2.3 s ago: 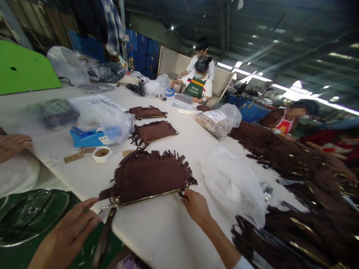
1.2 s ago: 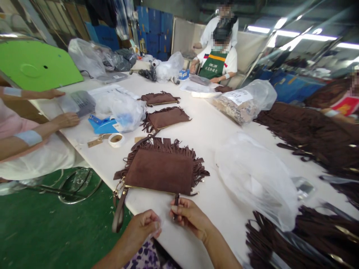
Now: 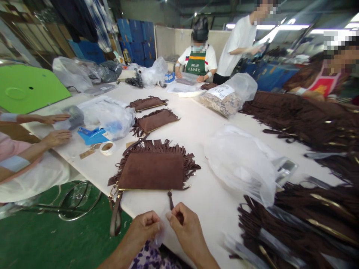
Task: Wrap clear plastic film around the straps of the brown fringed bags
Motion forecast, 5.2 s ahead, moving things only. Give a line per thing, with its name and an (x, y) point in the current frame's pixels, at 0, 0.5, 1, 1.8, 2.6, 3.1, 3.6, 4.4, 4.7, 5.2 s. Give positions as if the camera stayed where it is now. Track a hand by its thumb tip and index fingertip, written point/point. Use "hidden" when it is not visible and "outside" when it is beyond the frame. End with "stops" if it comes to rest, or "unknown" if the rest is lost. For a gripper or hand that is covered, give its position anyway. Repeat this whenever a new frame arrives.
small clear plastic film sleeve: (161, 227) (160, 226) (161, 228) (158, 223) (160, 226) (159, 224) (154, 224) (148, 215) (147, 215) (156, 210)
left hand: (165, 223)/(157, 228) (161, 219)/(157, 228) (162, 226)/(155, 234) (153, 220)/(151, 234) (154, 227)/(151, 238) (159, 229)/(160, 233) (156, 223)/(156, 232) (147, 216)/(144, 230) (146, 216)/(144, 229) (160, 205)/(164, 213)
right hand: (170, 214)/(174, 221) (164, 225)/(167, 229) (164, 223)/(169, 223) (172, 216)/(173, 224) (156, 233)/(159, 226) (159, 228)/(163, 217) (170, 203)/(176, 202) (163, 197)/(169, 202) (163, 200)/(165, 201) (162, 201)/(166, 200)

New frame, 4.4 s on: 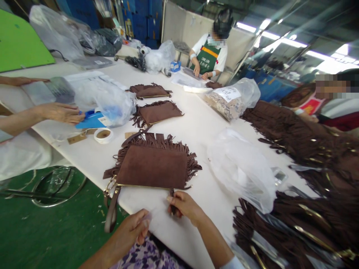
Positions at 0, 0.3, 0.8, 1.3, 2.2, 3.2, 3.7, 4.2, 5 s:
brown fringed bag: (153, 167) (153, 167) (153, 167) (155, 167) (158, 167) (160, 166) (159, 166) (159, 167) (152, 178)
small clear plastic film sleeve: (151, 216) (150, 216) (160, 211) (159, 210) (158, 211) (157, 212) (157, 212) (163, 212) (149, 229)
left hand: (152, 217)/(147, 231) (150, 217)/(146, 230) (165, 207)/(168, 213) (166, 204)/(166, 211) (164, 203)/(164, 210) (158, 211)/(158, 221) (158, 212)/(157, 219) (168, 211)/(165, 221) (152, 222)/(148, 238)
right hand: (168, 197)/(173, 202) (168, 201)/(168, 201) (168, 202)/(170, 201) (169, 200)/(169, 198) (172, 200)/(170, 198) (173, 193)/(172, 198) (171, 194)/(171, 200) (173, 197)/(173, 202) (163, 212)/(159, 223)

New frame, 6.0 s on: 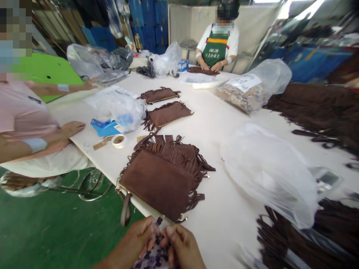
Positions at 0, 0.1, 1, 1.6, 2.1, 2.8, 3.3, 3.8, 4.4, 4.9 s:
brown fringed bag: (158, 183) (154, 187) (148, 194) (147, 192) (147, 191) (147, 193) (148, 191) (148, 191) (152, 190) (153, 190)
small clear plastic film sleeve: (156, 231) (149, 240) (136, 248) (139, 243) (139, 252) (138, 257) (143, 255) (147, 252) (151, 248) (154, 241)
left hand: (160, 221)/(159, 234) (151, 230)/(152, 241) (141, 237)/(150, 235) (144, 234)/(151, 233) (148, 229)/(151, 240) (150, 225)/(151, 238) (154, 224)/(157, 235) (147, 233)/(154, 235) (157, 233)/(156, 241) (157, 235)/(155, 242)
right hand: (168, 226)/(164, 239) (166, 228)/(158, 238) (158, 226)/(154, 236) (159, 226)/(156, 235) (159, 225)/(157, 242) (150, 255)/(148, 252) (154, 240)/(154, 250) (157, 240)/(156, 249) (157, 234)/(157, 246) (162, 241)/(155, 234)

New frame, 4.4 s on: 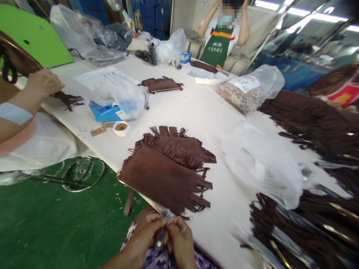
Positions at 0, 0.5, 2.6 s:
small clear plastic film sleeve: (162, 231) (165, 224) hidden
right hand: (168, 218)/(167, 229) (174, 224)/(166, 218) unknown

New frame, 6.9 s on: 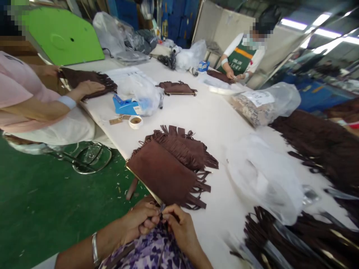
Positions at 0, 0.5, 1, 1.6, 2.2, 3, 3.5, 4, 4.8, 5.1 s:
small clear plastic film sleeve: (160, 212) (156, 211) (155, 215) (155, 217) (157, 215) (153, 219) (150, 223) (155, 217) (156, 219) (155, 220)
left hand: (161, 213)/(159, 212) (156, 216)/(155, 210) (155, 217)/(155, 213) (156, 215)/(154, 215) (159, 206)/(155, 215) (160, 211)/(156, 215) (157, 217)/(155, 217) (159, 206)/(156, 216) (151, 224)/(158, 223) (156, 214)/(156, 221)
right hand: (165, 215)/(162, 217) (160, 214)/(156, 218) (160, 215)/(156, 218) (161, 216)/(160, 203) (163, 219)/(163, 206) (163, 221)/(158, 217) (160, 223)/(159, 228) (162, 217)/(160, 223) (161, 209)/(157, 224) (162, 209)/(160, 223)

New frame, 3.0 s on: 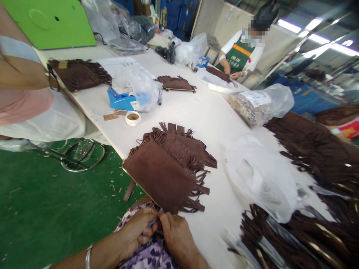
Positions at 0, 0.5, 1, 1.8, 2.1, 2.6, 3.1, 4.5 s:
small clear plastic film sleeve: (154, 221) (151, 225) (157, 219) (157, 221) (156, 222) (150, 232) (148, 234) (155, 226)
left hand: (162, 213)/(157, 217) (158, 219)/(156, 218) (161, 209)/(157, 218) (152, 226)/(159, 224) (158, 216)/(157, 223) (163, 221)/(164, 220) (161, 220)/(160, 221) (135, 177)/(132, 166)
right hand: (165, 223)/(159, 219) (161, 225)/(161, 230) (164, 219)/(161, 225) (163, 212)/(159, 226) (164, 211)/(162, 225) (166, 214)/(163, 225) (165, 214)/(163, 225) (188, 201)/(196, 192)

